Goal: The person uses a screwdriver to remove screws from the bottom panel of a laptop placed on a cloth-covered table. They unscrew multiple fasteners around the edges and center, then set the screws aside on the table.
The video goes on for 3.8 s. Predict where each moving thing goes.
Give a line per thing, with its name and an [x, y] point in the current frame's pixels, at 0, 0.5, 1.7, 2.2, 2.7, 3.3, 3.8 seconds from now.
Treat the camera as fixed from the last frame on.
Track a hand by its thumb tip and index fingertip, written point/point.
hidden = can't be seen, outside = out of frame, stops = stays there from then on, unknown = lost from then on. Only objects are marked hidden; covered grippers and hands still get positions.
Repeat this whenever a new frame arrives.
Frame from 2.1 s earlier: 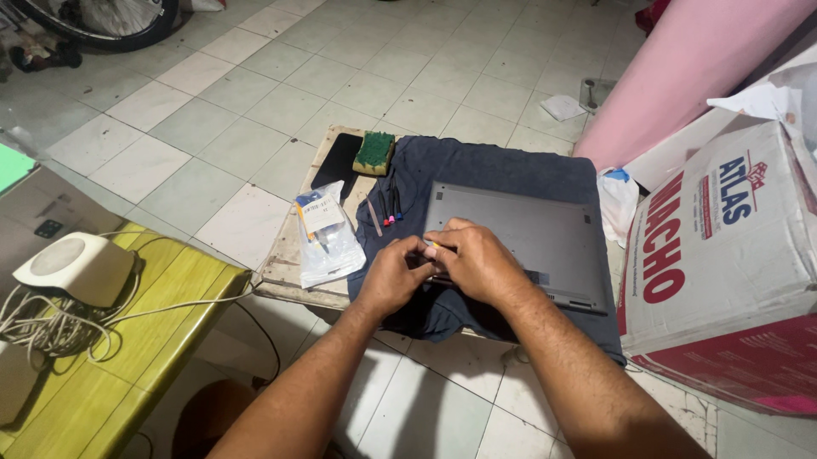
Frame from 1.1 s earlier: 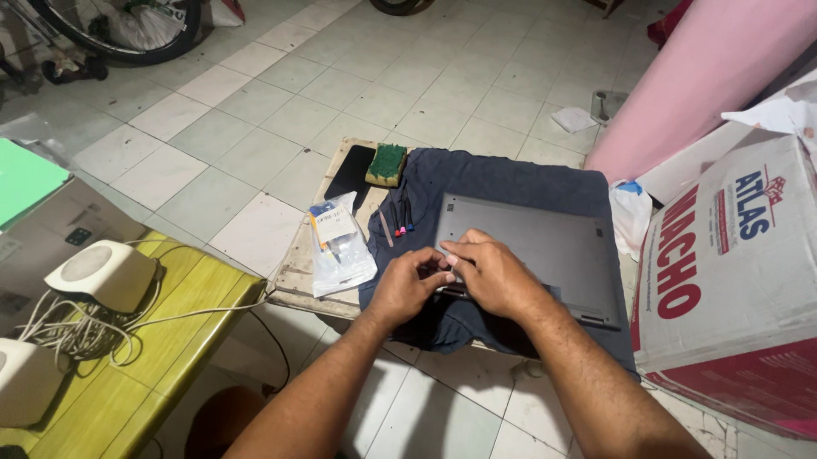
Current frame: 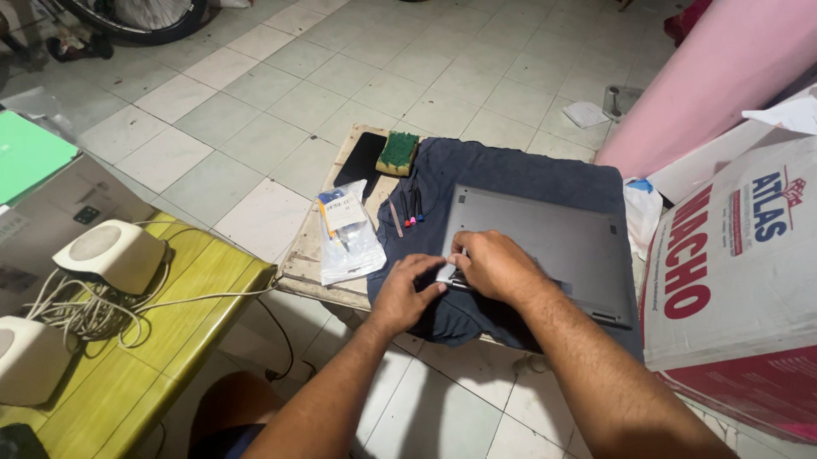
black screwdriver with yellow cap: [458, 264] [461, 262] [477, 262] [516, 268] [526, 271] [531, 276] [534, 276]
left hand: [444, 287]/[442, 262] [447, 286]/[447, 270] [450, 282]/[450, 271] [448, 277]/[447, 275] stops
right hand: [455, 260]/[457, 253] [458, 262]/[454, 245] [469, 263]/[473, 252] [507, 266]/[509, 258] [517, 269]/[519, 265] [525, 270]/[524, 272] [531, 278]/[530, 272]

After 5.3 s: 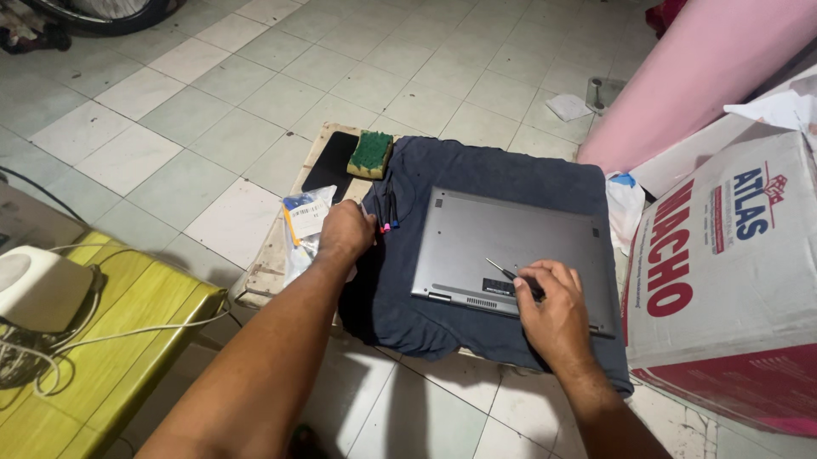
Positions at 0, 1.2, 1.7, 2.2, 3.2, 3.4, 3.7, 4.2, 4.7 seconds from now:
metal tweezers: [375, 222] [443, 258] [470, 277] [452, 290] [441, 296] stops
left hand: [373, 218]/[359, 221] [417, 231]/[420, 233] [351, 221]/[349, 221] [353, 227]/[353, 216] [392, 280]/[394, 270] stops
right hand: [518, 283]/[522, 275] [447, 267]/[447, 263] [472, 283]/[476, 270] [462, 299]/[463, 290] [450, 299]/[452, 294] stops

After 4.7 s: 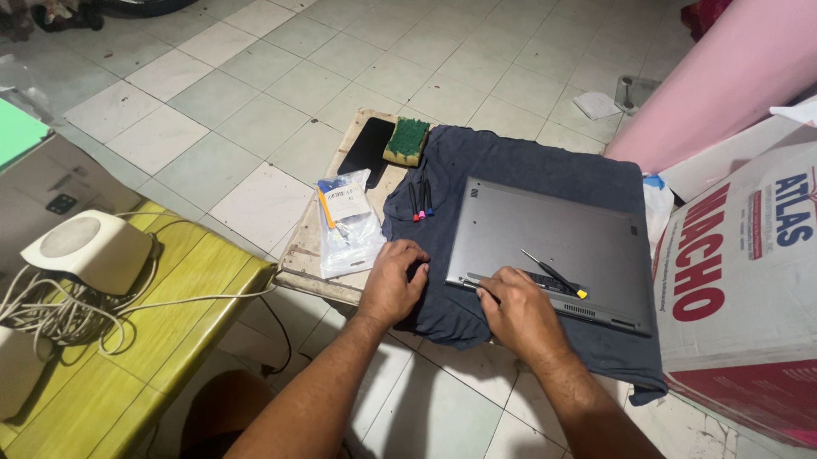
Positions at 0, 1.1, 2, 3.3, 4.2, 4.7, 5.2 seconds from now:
metal tweezers: [475, 284] [476, 285] [485, 281] [488, 166] [473, 165] [482, 166] hidden
left hand: [424, 268]/[425, 259] [426, 269]/[425, 260] [425, 269]/[426, 260] [441, 246]/[442, 228] stops
right hand: [482, 293]/[482, 285] [482, 293]/[484, 286] [489, 288]/[490, 281] [494, 173]/[490, 175] [477, 168]/[479, 165] [485, 170]/[489, 165] [436, 178]/[450, 185]

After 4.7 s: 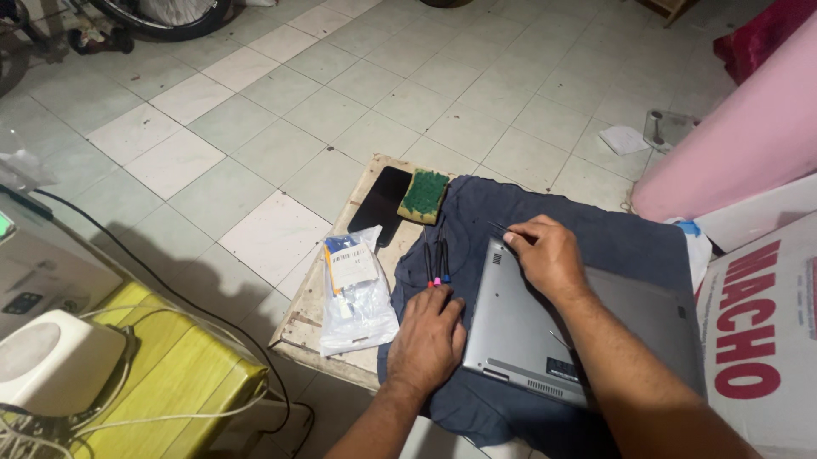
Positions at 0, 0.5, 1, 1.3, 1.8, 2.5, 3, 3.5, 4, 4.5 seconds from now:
metal tweezers: [504, 229] hidden hidden hidden hidden hidden hidden [465, 255] stops
clear plastic tool bag with label: [355, 293] [355, 293] [355, 293] [355, 293] [355, 293] [355, 293] [355, 293] [339, 276] stops
left hand: [459, 325]/[459, 301] [458, 328]/[458, 301] [458, 328]/[457, 301] [459, 330]/[460, 307] [385, 310]/[363, 278] [388, 321]/[386, 288] [400, 325]/[396, 293] [366, 288]/[334, 253] [347, 278]/[332, 251] [362, 285]/[333, 255]
right hand: [508, 234]/[512, 228] [452, 239]/[467, 246] [454, 241]/[471, 249] [445, 250]/[452, 250] [425, 295]/[426, 285] [433, 289]/[429, 264] [419, 298]/[415, 271] [399, 318]/[401, 276] [393, 309]/[393, 284] [386, 282]/[380, 283]

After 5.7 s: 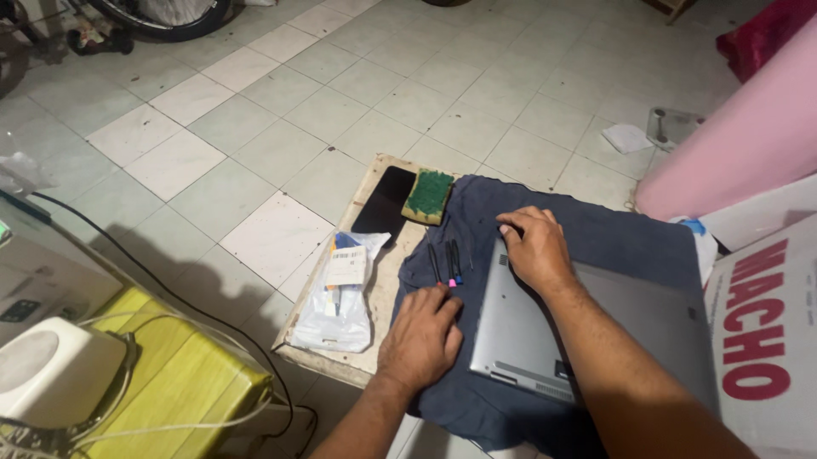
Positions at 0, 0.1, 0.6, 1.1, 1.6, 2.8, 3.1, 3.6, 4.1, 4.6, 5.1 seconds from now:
black screwdriver with yellow cap: [601, 369] [601, 369] [601, 369] [606, 369] [641, 356] [746, 443] [745, 442] [738, 441] [741, 444] [741, 437] [743, 437]
left hand: [454, 330]/[457, 300] [455, 329]/[456, 301] [465, 328]/[462, 304] [467, 326]/[467, 305] [465, 325]/[465, 304] [638, 415]/[634, 384] stops
right hand: [505, 229]/[500, 221] [511, 238]/[506, 227] [591, 298]/[583, 281] [627, 372]/[632, 352] [651, 365]/[651, 351] [753, 440]/[745, 428] [754, 443]/[742, 431] [754, 443]/[740, 432] [750, 444]/[742, 434] [732, 430]/[727, 422] [735, 429]/[725, 415]

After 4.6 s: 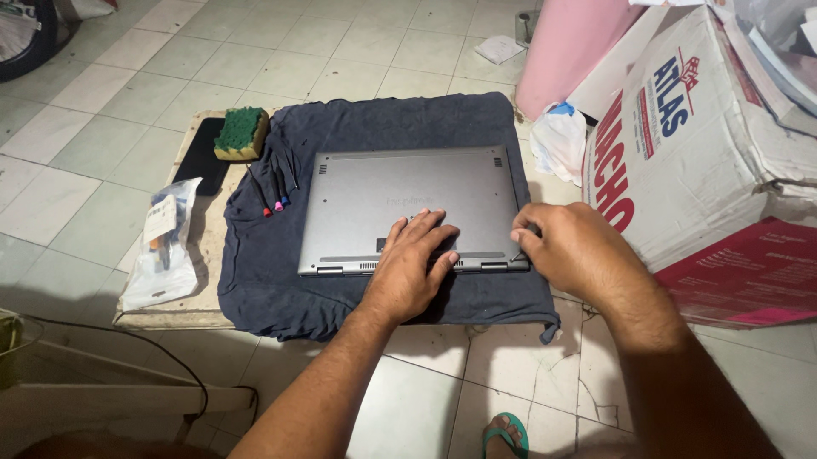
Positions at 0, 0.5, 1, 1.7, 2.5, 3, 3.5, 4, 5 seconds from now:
right hand: [513, 235]/[519, 233] [512, 233]/[515, 228] [528, 244]/[523, 222] [519, 232]/[513, 208] [522, 235]/[518, 218] [522, 238]/[515, 215] [522, 238]/[517, 216] [526, 237]/[528, 225] [527, 243]/[519, 219]

